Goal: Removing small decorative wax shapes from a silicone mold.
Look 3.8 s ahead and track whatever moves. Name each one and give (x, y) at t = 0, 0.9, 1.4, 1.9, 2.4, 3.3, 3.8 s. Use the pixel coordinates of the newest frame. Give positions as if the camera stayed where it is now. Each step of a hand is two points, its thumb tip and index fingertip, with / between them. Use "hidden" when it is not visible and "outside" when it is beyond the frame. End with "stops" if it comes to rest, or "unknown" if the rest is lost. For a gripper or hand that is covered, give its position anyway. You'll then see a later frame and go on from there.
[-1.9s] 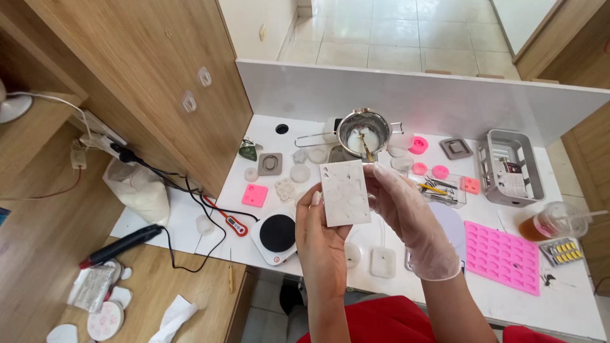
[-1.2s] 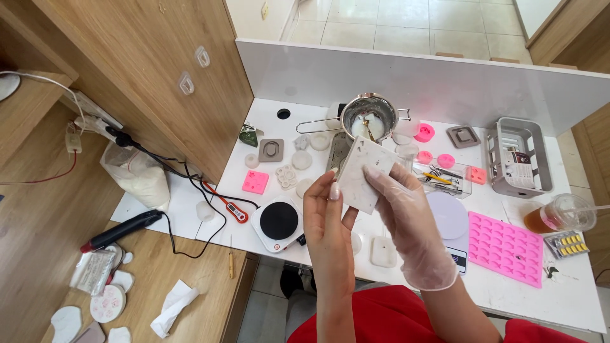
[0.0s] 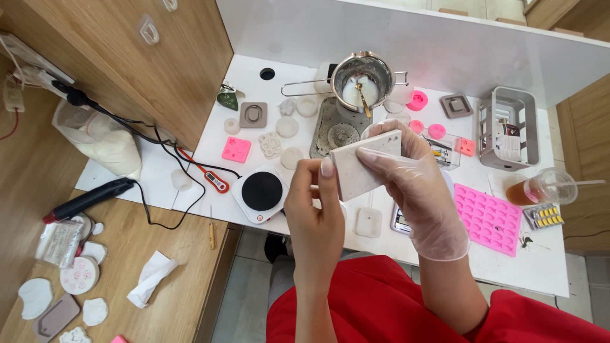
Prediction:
white rectangular silicone mold: (364, 166) (362, 176) (362, 178) (361, 179) (360, 180) (350, 171) (352, 170)
left hand: (324, 162)/(340, 173) (328, 163)/(346, 190) (329, 163)/(347, 191) (327, 162)/(346, 190) (326, 160)/(344, 188) (340, 160)/(345, 167) (342, 161)/(343, 169)
right hand: (359, 151)/(368, 136) (363, 154)/(368, 147) (364, 152)/(364, 146) (366, 154)/(365, 145) (365, 156)/(363, 147) stops

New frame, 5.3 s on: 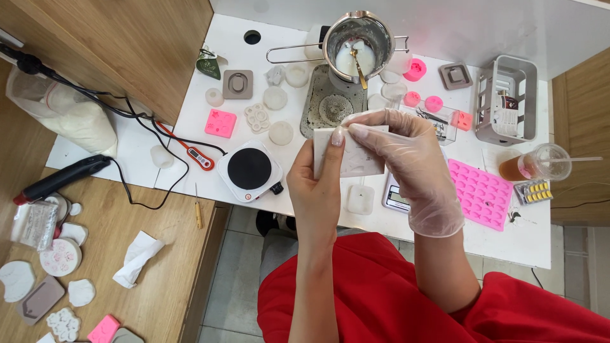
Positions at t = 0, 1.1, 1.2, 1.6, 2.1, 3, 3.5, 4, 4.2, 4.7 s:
white rectangular silicone mold: (350, 152) (361, 146) (360, 147) (360, 147) (358, 148) (341, 148) (334, 145) (329, 150) (330, 151) (335, 146)
left hand: (343, 134)/(349, 145) (352, 135)/(348, 132) (350, 137)/(345, 131) (347, 137)/(336, 125) (346, 137)/(338, 125) (322, 136)/(338, 163) (320, 134)/(339, 158) (322, 139)/(337, 164) stops
right hand: (351, 132)/(354, 122) (364, 125)/(371, 122) (364, 123)/(370, 120) (364, 126)/(370, 122) (364, 124)/(370, 123) (365, 117)/(381, 82) (345, 147)/(352, 133) (339, 150)/(346, 129) (337, 154)/(352, 128) (351, 149)/(368, 120)

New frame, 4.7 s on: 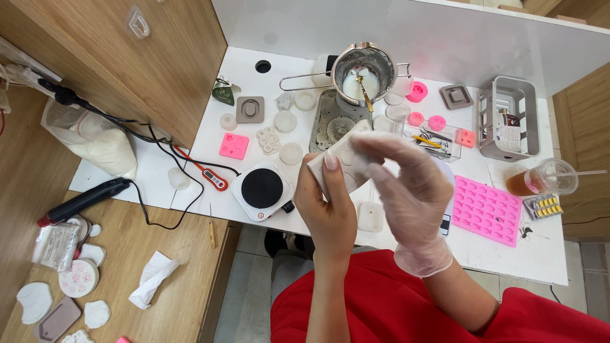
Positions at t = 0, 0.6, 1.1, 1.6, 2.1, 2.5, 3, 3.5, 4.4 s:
white rectangular silicone mold: (343, 161) (354, 163) (348, 168) (356, 162) (358, 165) (353, 163) (353, 166) (351, 168) (361, 176)
left hand: (329, 155)/(343, 178) (333, 156)/(352, 179) (328, 160)/(354, 175) (321, 165)/(349, 170) (320, 162)/(351, 186) (313, 159)/(348, 182) (349, 158)/(352, 175) (347, 156)/(351, 167) (361, 164)/(362, 167)
right hand: (358, 163)/(372, 137) (378, 140)/(375, 138) (369, 145)/(364, 146) (383, 137)/(379, 138) (383, 143)/(375, 143) (389, 144)/(382, 143) (380, 143)/(378, 148) (384, 141)/(387, 156) (392, 142)/(389, 150)

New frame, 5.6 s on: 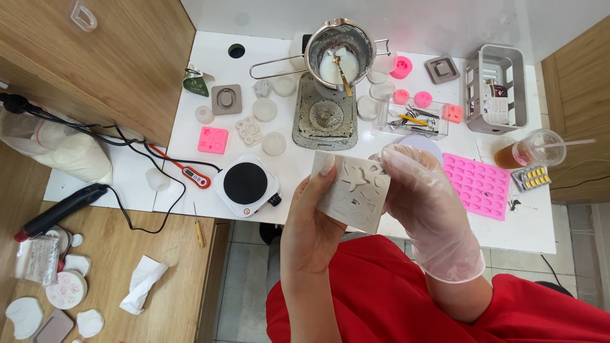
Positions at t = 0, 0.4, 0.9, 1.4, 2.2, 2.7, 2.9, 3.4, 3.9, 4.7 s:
white rectangular silicone mold: (351, 191) (344, 177) (338, 167) (346, 173) (329, 162) (303, 156) (301, 146) (286, 149) (324, 112) (330, 81)
yellow-handled scraping tool: (414, 120) (414, 120) (414, 120) (414, 120) (414, 120) (414, 120) (414, 120) (414, 120) (408, 116) (441, 79)
left hand: (325, 169)/(324, 173) (318, 161)/(325, 163) (322, 156)/(329, 149) (328, 157)/(320, 156) (324, 149)/(322, 143) (287, 149)/(301, 144) (287, 145)/(304, 143) (270, 151)/(284, 150) (314, 113)/(318, 116) (344, 76)/(326, 81)
right hand: (391, 159)/(391, 181) (373, 149)/(354, 144) (365, 131)/(357, 137) (376, 134)/(373, 149) (380, 128)/(384, 120) (398, 44)/(393, 31) (353, 67)/(345, 67) (457, 75)/(453, 72) (405, 118)/(408, 117) (452, 70)/(451, 55)

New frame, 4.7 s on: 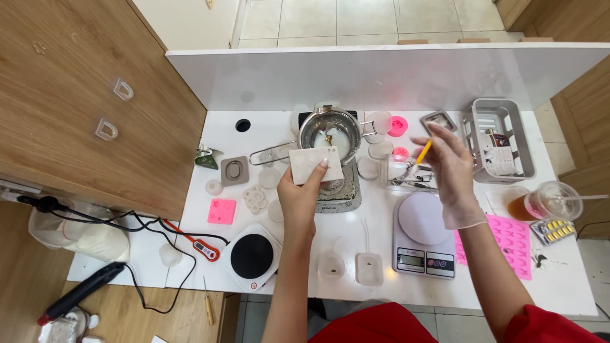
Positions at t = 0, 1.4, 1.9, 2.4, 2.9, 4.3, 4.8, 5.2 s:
yellow-handled scraping tool: (423, 152) (374, 133) (376, 133) (376, 133) (374, 133) (379, 139) stops
left hand: (327, 162)/(314, 162) (319, 155)/(302, 155) (321, 155)/(305, 156) (323, 156)/(308, 156) stops
right hand: (435, 139)/(433, 125) (346, 142)/(349, 134) (347, 141)/(352, 134) (348, 142)/(352, 135) (346, 141)/(351, 134) (345, 142)/(353, 137) stops

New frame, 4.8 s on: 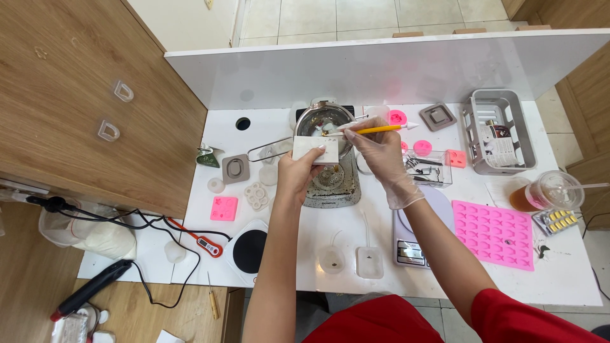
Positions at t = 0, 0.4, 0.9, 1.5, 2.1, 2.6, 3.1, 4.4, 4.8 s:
yellow-handled scraping tool: (374, 130) (374, 129) (375, 130) (370, 130) (371, 130) (375, 132) (372, 132) (382, 122) (363, 145)
left hand: (325, 147)/(311, 149) (324, 146)/(310, 149) (327, 146)/(313, 149) (324, 147)/(309, 150) (319, 145)/(303, 147) (318, 145)/(303, 148) (320, 145)/(305, 148) (311, 143)/(301, 146) (311, 140)/(302, 143)
right hand: (343, 133)/(351, 127) (343, 135)/(351, 129) (344, 134)/(352, 130) (340, 133)/(348, 129) (340, 133)/(351, 129) (344, 137)/(352, 132) (339, 135)/(348, 130) (354, 126)/(363, 124) (343, 134)/(338, 129)

